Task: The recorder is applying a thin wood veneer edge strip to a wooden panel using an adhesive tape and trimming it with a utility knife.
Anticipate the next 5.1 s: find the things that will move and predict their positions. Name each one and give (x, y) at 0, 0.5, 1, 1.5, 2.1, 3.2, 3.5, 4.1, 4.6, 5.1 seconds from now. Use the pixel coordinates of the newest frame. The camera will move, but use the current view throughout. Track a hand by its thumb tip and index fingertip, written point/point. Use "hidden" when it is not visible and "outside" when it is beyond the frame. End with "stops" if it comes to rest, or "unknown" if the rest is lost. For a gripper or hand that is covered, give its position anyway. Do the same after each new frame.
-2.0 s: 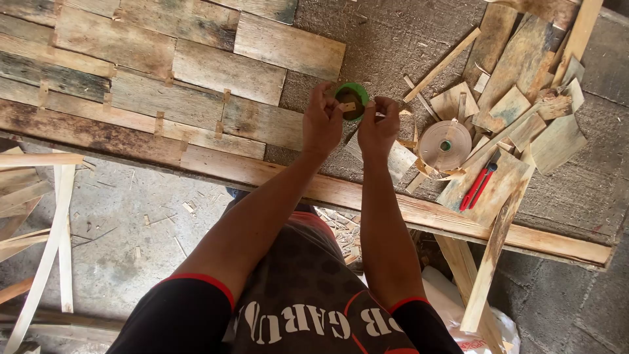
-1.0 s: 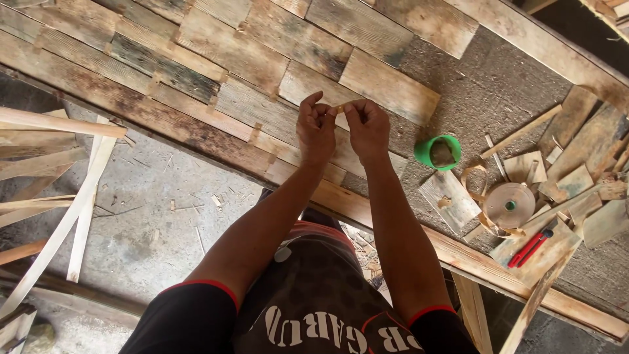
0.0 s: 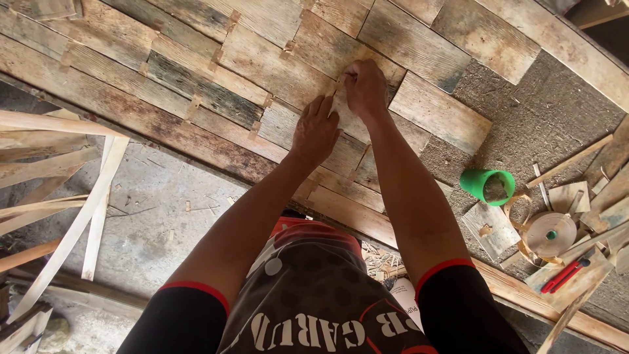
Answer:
small brown tape strip: (486, 230) (486, 230) (486, 230) (486, 230) (486, 230) (486, 230) (486, 230) (512, 246) (509, 227) (510, 208)
left hand: (340, 133)/(333, 117) (345, 129)/(335, 107) (346, 130)/(336, 110) (346, 132)/(336, 111) (331, 119)/(334, 104) (379, 177)/(373, 174) (420, 209)/(411, 204) (468, 238)/(466, 236) (517, 230)/(515, 227) (515, 210)/(517, 206)
right hand: (344, 75)/(347, 77) (340, 77)/(345, 80) (344, 71)/(351, 73) (343, 70)/(355, 73) (347, 81)/(356, 65) (484, 244)/(482, 239) (505, 248)/(501, 240) (518, 249)/(516, 247) (521, 238)/(521, 233) (523, 214)/(525, 210)

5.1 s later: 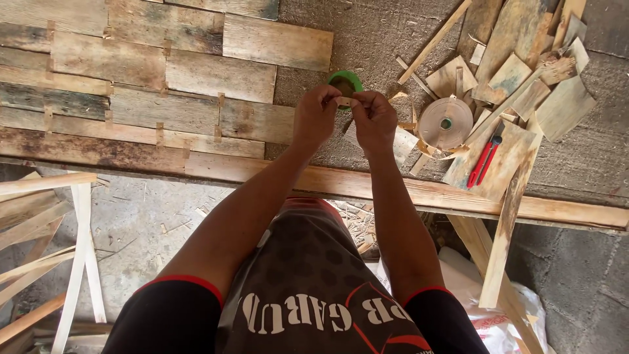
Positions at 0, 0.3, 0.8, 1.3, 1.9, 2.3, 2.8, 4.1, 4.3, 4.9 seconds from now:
small brown tape strip: (344, 101) (345, 96) (351, 98) (347, 96) (343, 96) (343, 99) (276, 91) (204, 57) stops
left hand: (337, 99)/(337, 95) (336, 95)/(336, 83) (342, 91)/(311, 87) (339, 93)/(327, 75) (338, 97)/(328, 75) (334, 99)/(323, 74) (276, 88)/(261, 72) (215, 98)/(203, 75) (217, 98)/(207, 77) (222, 100)/(214, 70)
right hand: (354, 101)/(354, 96) (356, 94)/(362, 88) (359, 96)/(372, 89) (357, 95)/(370, 84) (360, 91)/(370, 80) (357, 90)/(362, 86) (280, 90)/(284, 87) (212, 53)/(216, 53) stops

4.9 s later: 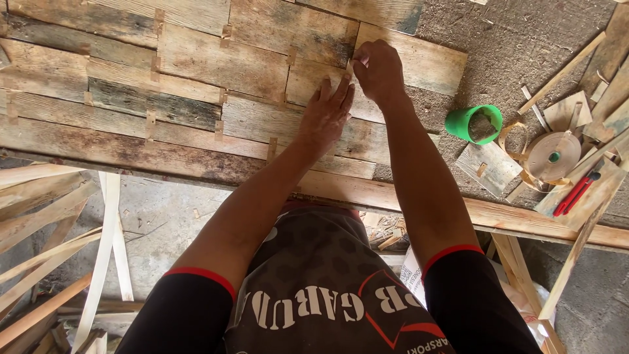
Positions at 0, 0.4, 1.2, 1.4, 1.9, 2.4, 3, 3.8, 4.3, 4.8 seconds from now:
small brown tape strip: (349, 69) (350, 67) (351, 65) (349, 67) (350, 64) (342, 47) stops
left hand: (350, 115)/(350, 83) (347, 115)/(350, 84) (351, 117)/(351, 84) (351, 117)/(351, 84) (344, 109)/(341, 72) (314, 114)/(305, 87) (272, 222)/(271, 229) (300, 244)/(293, 237) outside outside
right hand: (355, 64)/(358, 62) (360, 58)/(363, 57) (350, 59)/(368, 55) (346, 67)/(364, 58) (344, 68)/(365, 53) (373, 62)/(376, 58) (410, 212)/(419, 205) (397, 234)/(396, 228) (344, 216)/(349, 206) (324, 230)/(331, 221)

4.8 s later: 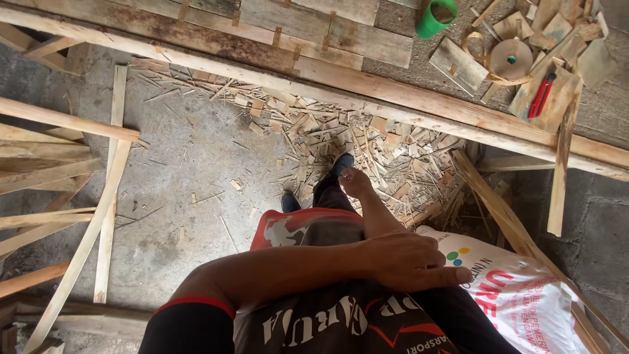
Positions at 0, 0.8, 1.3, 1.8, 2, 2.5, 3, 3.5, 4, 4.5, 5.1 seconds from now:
left hand: (462, 272)/(410, 278) (474, 282)/(425, 282) (474, 256)/(442, 257) (501, 237)/(471, 238) (497, 211)/(475, 220) (353, 138)/(361, 135) (267, 58)/(268, 55) outside outside outside outside
right hand: (339, 179)/(344, 174) (350, 187)/(354, 181) (353, 179)/(358, 174) (382, 116)/(383, 110) (389, 115)/(390, 105) (384, 124)/(388, 118) (387, 111)/(390, 110) (383, 122)/(389, 112) (378, 122)/(386, 112) (376, 116)/(382, 114) (426, 5)/(423, 3)

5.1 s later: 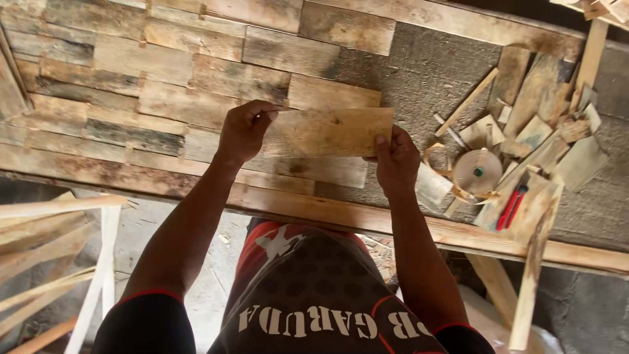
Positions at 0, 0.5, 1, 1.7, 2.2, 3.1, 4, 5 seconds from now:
rectangular wood veneer piece: (327, 133) (377, 114) (386, 68) (381, 61) (379, 62) (377, 61) (385, 68) (385, 68)
left hand: (274, 114)/(278, 111) (321, 100)/(319, 91) (316, 91)/(322, 75) (323, 91)/(332, 72) (324, 91)/(332, 72) (322, 89)/(329, 70) (312, 153)/(314, 144) (368, 166)/(369, 161)
right hand: (380, 136)/(379, 126) (425, 122)/(421, 114) (427, 81)/(427, 79) (417, 79)/(416, 79) (413, 83)/(422, 78) (414, 82)/(423, 74) (445, 167)/(445, 162) (414, 178)/(413, 175)

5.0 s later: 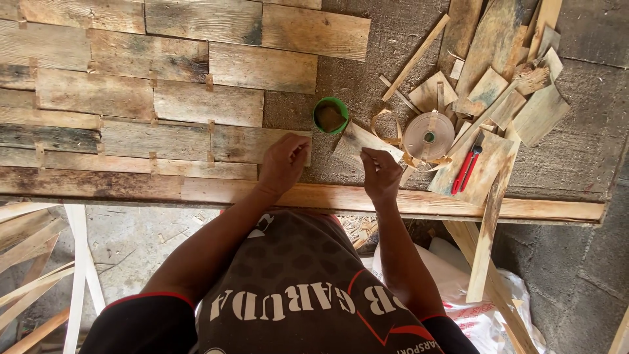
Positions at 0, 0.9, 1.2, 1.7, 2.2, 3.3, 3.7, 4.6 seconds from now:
small brown tape strip: (362, 154) (335, 123) (332, 123) (334, 120) (341, 120) (349, 118) (343, 112) (263, 84)
left hand: (305, 148)/(306, 142) (329, 126)/(329, 122) (327, 120)/(326, 111) (335, 119)/(307, 105) (333, 116)/(307, 110) (337, 112)/(335, 92) (334, 106)/(331, 90) (242, 81)/(228, 66)
right hand: (363, 154)/(361, 152) (337, 127)/(336, 123) (337, 122)/(341, 116) (338, 119)/(349, 112) (348, 122)/(361, 116) (349, 122)/(357, 106) (356, 144)/(342, 108) (262, 80)/(265, 84)

